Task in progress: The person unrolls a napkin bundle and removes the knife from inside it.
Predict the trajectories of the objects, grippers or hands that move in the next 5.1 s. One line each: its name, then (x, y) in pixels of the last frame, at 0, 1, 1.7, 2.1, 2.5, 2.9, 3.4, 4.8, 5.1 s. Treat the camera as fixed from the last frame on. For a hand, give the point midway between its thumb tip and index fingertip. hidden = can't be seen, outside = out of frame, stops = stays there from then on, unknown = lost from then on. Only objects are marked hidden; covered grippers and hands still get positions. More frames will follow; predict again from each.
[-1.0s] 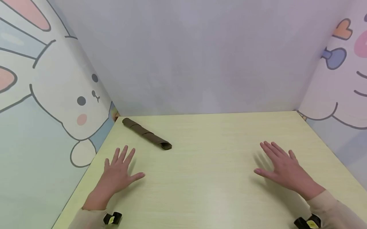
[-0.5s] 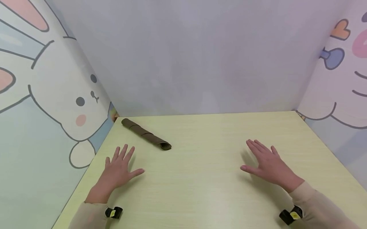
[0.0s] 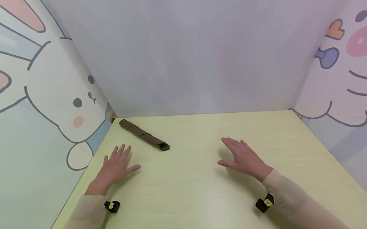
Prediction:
brown rolled napkin bundle: (144, 135) (144, 135) (144, 135) (145, 136) (145, 136) (144, 136) (146, 137) (155, 142) (159, 144)
left hand: (132, 158) (127, 140) (131, 127) (133, 126) (133, 126) (134, 126) (135, 128) (144, 136) (148, 137)
right hand: (222, 153) (180, 152) (161, 150) (154, 149) (154, 148) (154, 149) (157, 149) (173, 153) (178, 154)

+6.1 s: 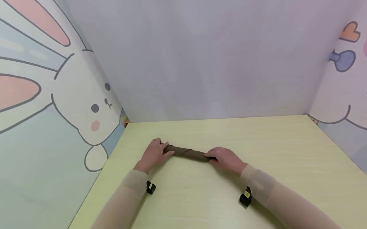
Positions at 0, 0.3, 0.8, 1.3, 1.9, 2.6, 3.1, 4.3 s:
brown rolled napkin bundle: (186, 153) (190, 154) (193, 154) (199, 154) (205, 154) stops
left hand: (170, 149) (172, 151) (174, 152) (179, 153) (184, 154) (182, 155) stops
right hand: (208, 161) (212, 161) (216, 160) (223, 158) (229, 156) (227, 154) (215, 156) (218, 154)

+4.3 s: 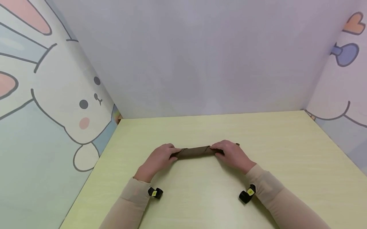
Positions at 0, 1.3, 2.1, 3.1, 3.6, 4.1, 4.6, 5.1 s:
brown rolled napkin bundle: (204, 151) (207, 153) (209, 155) (210, 156) (210, 156) (209, 156) (207, 156) (206, 154)
left hand: (178, 157) (188, 166) (195, 173) (198, 181) (196, 178) (197, 179) (198, 180) (201, 180)
right hand: (215, 153) (220, 148) (221, 145) (217, 146) (219, 149) (217, 151) (214, 152) (211, 151)

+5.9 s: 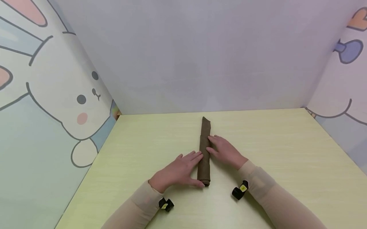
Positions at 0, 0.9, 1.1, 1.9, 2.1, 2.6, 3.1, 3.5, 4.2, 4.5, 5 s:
right hand: (208, 143) (212, 149) (212, 158) (213, 160) stops

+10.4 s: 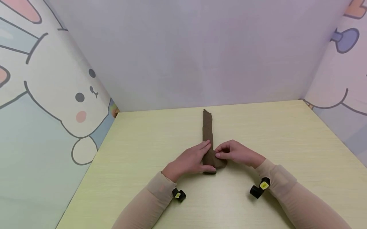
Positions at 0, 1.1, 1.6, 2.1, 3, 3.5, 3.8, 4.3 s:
right hand: (217, 157) (224, 161) (225, 164) (216, 164) (209, 155) stops

